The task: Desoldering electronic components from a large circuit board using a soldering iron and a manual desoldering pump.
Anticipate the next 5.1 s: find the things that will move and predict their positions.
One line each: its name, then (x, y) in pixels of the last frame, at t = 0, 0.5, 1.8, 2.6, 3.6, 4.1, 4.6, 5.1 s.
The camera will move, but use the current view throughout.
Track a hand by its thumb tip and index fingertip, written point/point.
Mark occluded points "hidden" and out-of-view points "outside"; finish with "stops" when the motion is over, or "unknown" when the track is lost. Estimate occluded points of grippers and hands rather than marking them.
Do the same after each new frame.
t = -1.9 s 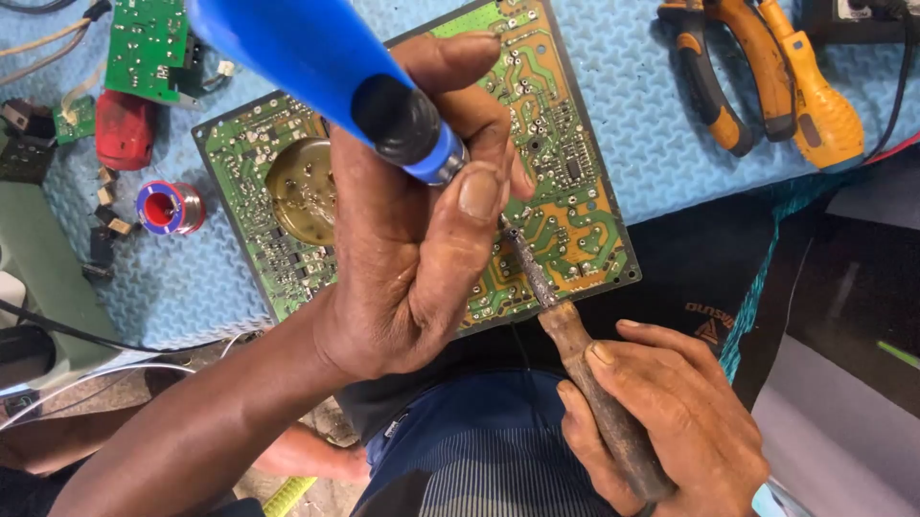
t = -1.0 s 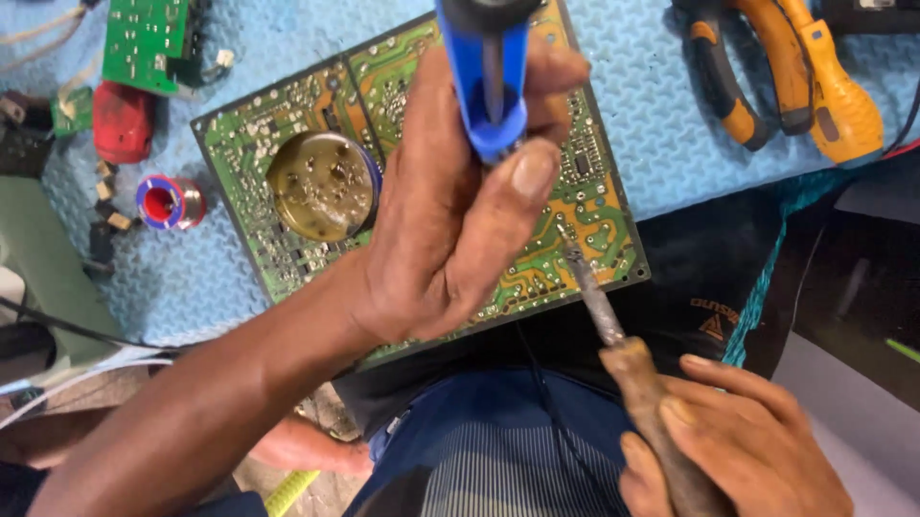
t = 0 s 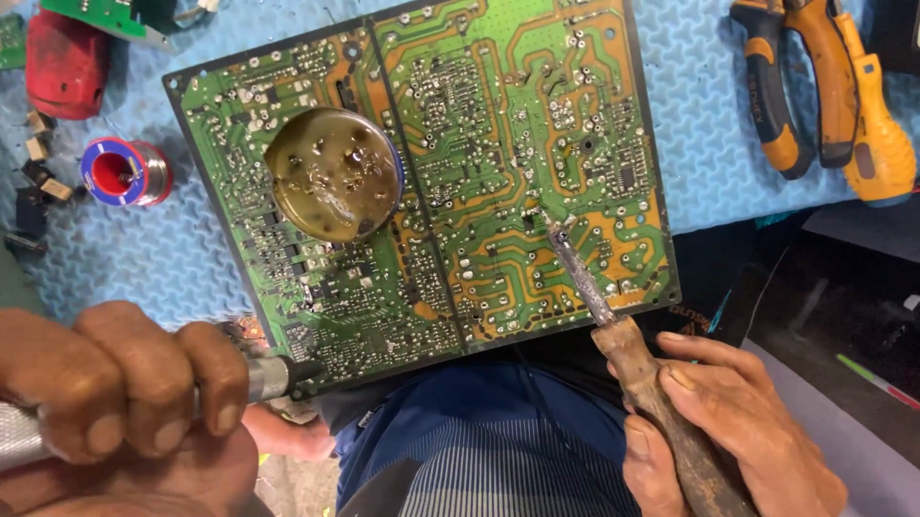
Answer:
wooden-handled soldering iron: (635, 371) (641, 365) (641, 368) (641, 372) (685, 388) (701, 376) (641, 374) (474, 319)
blue and silver desoldering pump: (22, 435) (27, 435) (313, 515) (494, 223) (570, 207) (203, 464) outside outside
left hand: (66, 438)/(89, 457) (26, 427)/(94, 457) (212, 429)/outside (577, 250)/(530, 109) (629, 231)/(638, 142) unknown
right hand: (639, 418)/(662, 379) (651, 418)/(676, 380) (637, 411)/(660, 388) (625, 416)/(657, 393) (669, 447)/(711, 412) (694, 423)/(739, 392) (640, 437)/(678, 391) (456, 344)/(491, 303)

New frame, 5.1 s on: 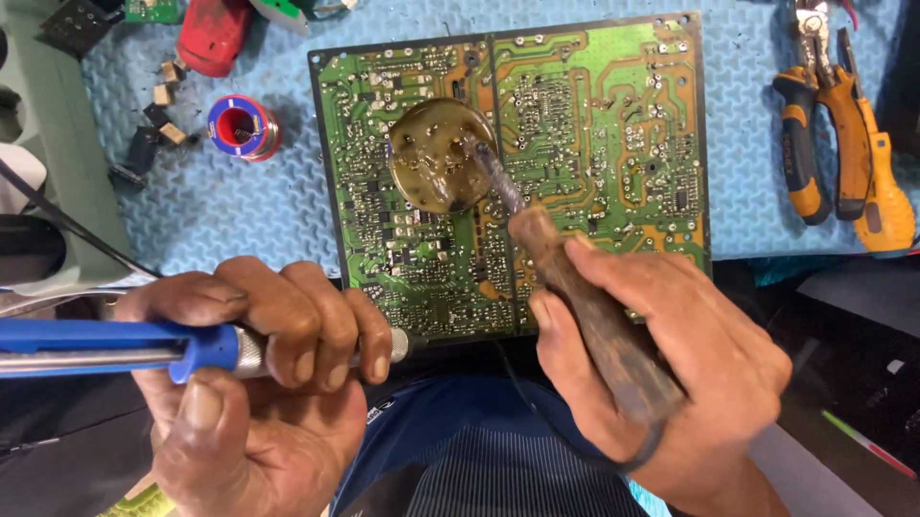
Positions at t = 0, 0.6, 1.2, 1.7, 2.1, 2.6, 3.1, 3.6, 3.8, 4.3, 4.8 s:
wooden-handled soldering iron: (566, 274) (612, 304) (737, 363) (740, 353) (746, 359) (742, 372) (738, 344) stops
blue and silver desoldering pump: (216, 352) (291, 330) (443, 312) (456, 317) (469, 324) (479, 326) (482, 329) stops
left hand: (213, 368)/(231, 314) (288, 360)/(293, 303) (478, 342)/(492, 293) (486, 341)/(505, 297) (501, 351)/(519, 306) (513, 350)/(530, 307) (513, 351)/(533, 308) stops
right hand: (545, 296)/(585, 260) (590, 334)/(625, 282) (747, 397)/(769, 345) (764, 389)/(782, 337) (767, 397)/(785, 340) (764, 404)/(779, 353) (763, 380)/(777, 334) (767, 386)/(778, 339) (763, 383)/(777, 336) (752, 381)/(772, 338) (743, 383)/(765, 342)

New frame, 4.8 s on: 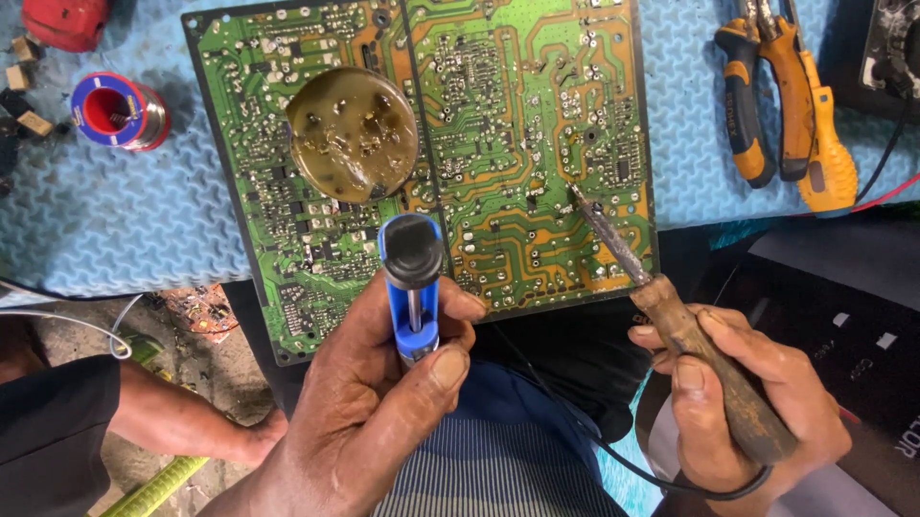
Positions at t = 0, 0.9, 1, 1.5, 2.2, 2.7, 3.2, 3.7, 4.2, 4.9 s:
wooden-handled soldering iron: (680, 326) (683, 318) (686, 328) (682, 333) (501, 271) (513, 260) (723, 338) (700, 321) stops
blue and silver desoldering pump: (417, 335) (422, 335) (424, 338) (424, 338) (212, 328) (221, 321) (265, 324) (277, 321) (279, 326) (283, 333)
left hand: (450, 359)/(473, 308) (454, 361)/(479, 311) (459, 365)/(481, 314) (454, 365)/(476, 309) (240, 345)/(271, 292) (250, 337)/(277, 286) (293, 342)/(321, 292) (305, 337)/(336, 289) (300, 340)/(336, 294) (304, 350)/(341, 302)
right hand: (692, 362)/(712, 318) (707, 358)/(718, 317) (709, 368)/(721, 323) (699, 375)/(715, 329) (489, 303)/(520, 243) (510, 291)/(545, 227) (754, 380)/(783, 317) (720, 362)/(742, 306) (704, 357)/(733, 302) (719, 379)/(723, 311)

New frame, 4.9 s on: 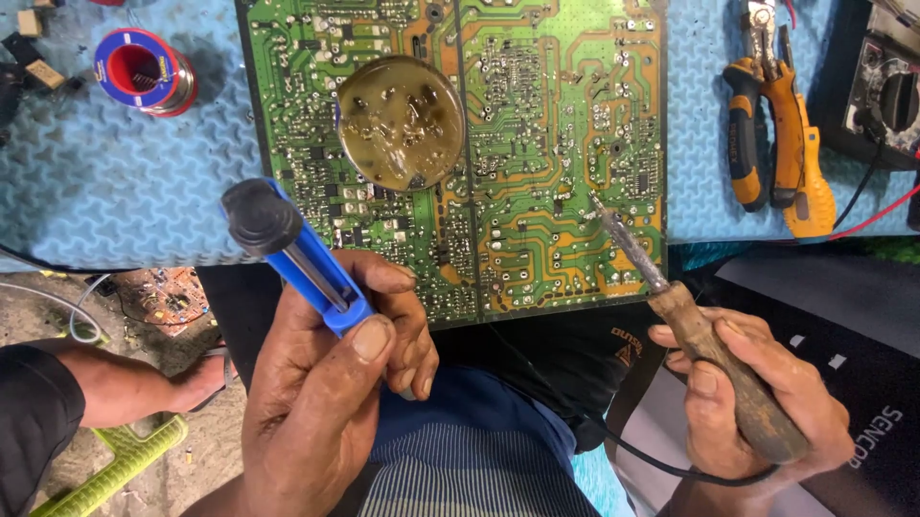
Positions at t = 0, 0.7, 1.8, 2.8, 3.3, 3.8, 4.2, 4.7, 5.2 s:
blue and silver desoldering pump: (345, 312) (356, 306) (61, 246) (201, 183) (195, 181) (201, 183) (204, 180) (201, 183) (199, 186)
left hand: (371, 329)/(399, 286) (381, 323)/(412, 277) (134, 214)/(121, 175) (300, 203)/(244, 147) (300, 199)/(243, 148) (293, 202)/(246, 137) (292, 217)/(235, 102) (295, 212)/(242, 114) (294, 212)/(246, 122)
right hand: (711, 385)/(719, 322) (729, 357)/(737, 314) (726, 355)/(731, 313) (692, 373)/(722, 333) (687, 365)/(714, 327) (718, 378)/(735, 324) (720, 365)/(731, 323) (705, 372)/(723, 325) (708, 366)/(726, 316)

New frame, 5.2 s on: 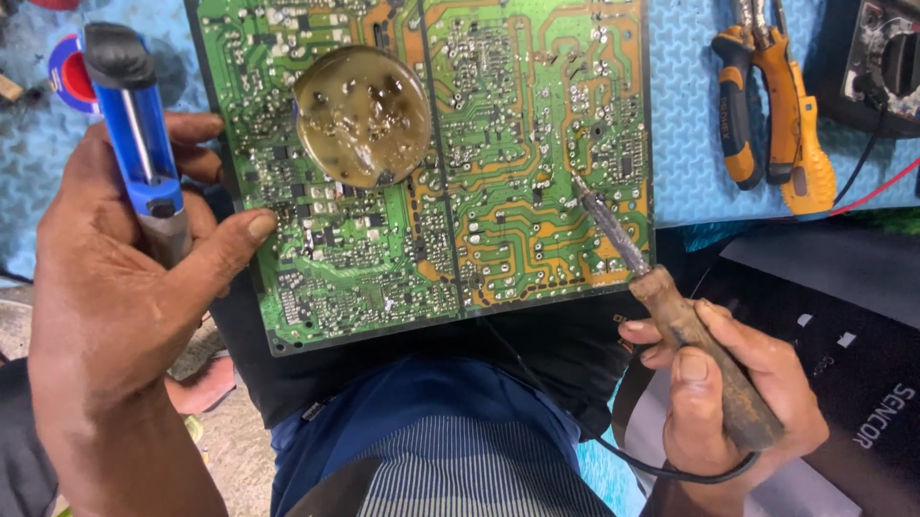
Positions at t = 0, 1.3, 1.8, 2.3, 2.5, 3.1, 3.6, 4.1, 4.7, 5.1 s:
left hand: (259, 218)/(202, 129) (263, 219)/(210, 137) (264, 218)/(216, 136) (260, 223)/(212, 140) (259, 220)/(209, 143) (259, 221)/(210, 146) (261, 220)/(218, 145) stops
right hand: (694, 360)/(714, 306) (688, 368)/(716, 317) (683, 362)/(691, 326) (680, 374)/(698, 322) (673, 381)/(700, 317) (660, 369)/(676, 319) (695, 374)/(720, 321) (694, 366)/(716, 315) (682, 374)/(708, 324) (667, 371)/(700, 332)

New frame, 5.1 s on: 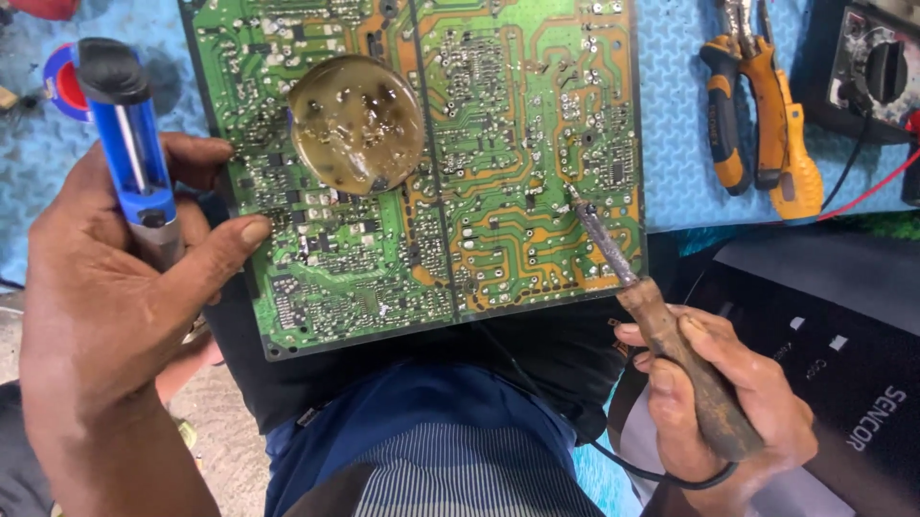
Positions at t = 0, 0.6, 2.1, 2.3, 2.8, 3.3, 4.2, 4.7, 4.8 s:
wooden-handled soldering iron: (661, 327) (775, 382) (670, 329) (665, 326) (666, 327) (656, 337) (665, 338) stops
right hand: (660, 374)/(692, 334) (791, 445)/(825, 401) (680, 350)/(692, 315) (663, 354)/(687, 316) (665, 354)/(693, 313) (636, 363)/(672, 336) (661, 372)/(692, 324) (665, 358)/(696, 319) (663, 361)/(697, 319)

